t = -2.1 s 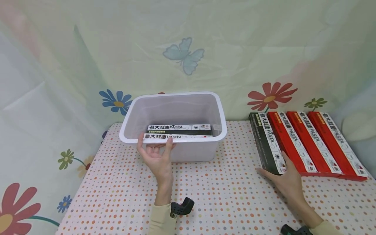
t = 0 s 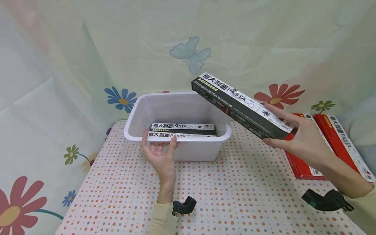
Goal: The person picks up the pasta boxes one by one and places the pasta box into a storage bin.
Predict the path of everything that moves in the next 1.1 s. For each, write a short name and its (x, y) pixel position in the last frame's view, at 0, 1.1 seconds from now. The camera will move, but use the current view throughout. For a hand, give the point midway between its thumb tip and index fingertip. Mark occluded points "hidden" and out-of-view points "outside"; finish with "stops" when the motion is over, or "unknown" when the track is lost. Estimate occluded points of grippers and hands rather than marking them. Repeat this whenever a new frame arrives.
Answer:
black and white pasta box: (244, 107) (181, 117)
right hand: (276, 123) (203, 113)

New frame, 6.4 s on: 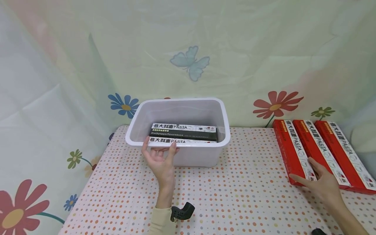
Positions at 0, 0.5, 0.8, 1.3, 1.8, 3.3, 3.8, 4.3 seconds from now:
red and white pasta box: (294, 151) (294, 151) (294, 151) (293, 151) (289, 152) (188, 130) (178, 133) (178, 133)
right hand: (313, 163) (311, 168) (309, 168) (309, 169) (312, 169) (217, 129) (205, 131) (204, 132)

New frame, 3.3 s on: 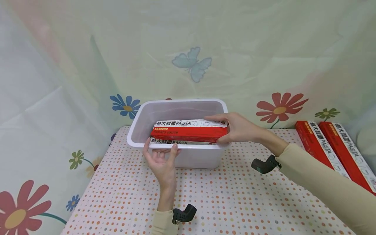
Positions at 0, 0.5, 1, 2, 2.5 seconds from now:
red and white pasta box: (190, 131) (180, 134) (180, 134) (180, 138) (181, 139)
right hand: (219, 130) (207, 132) (206, 133) (205, 133) (233, 120)

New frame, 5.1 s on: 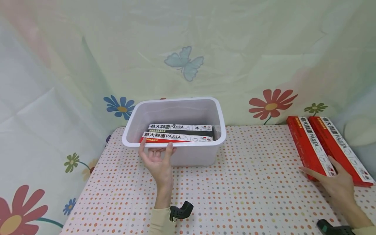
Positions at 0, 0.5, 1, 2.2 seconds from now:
red and white pasta box: (311, 148) (309, 148) (286, 147) (180, 108)
right hand: (331, 163) (332, 163) (312, 159) (206, 104)

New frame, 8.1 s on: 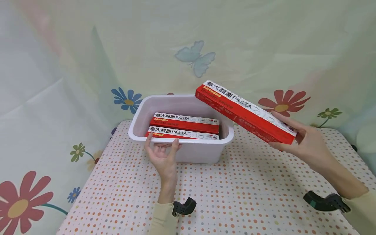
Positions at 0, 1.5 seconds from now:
red and white pasta box: (246, 112) (181, 125)
right hand: (282, 129) (209, 124)

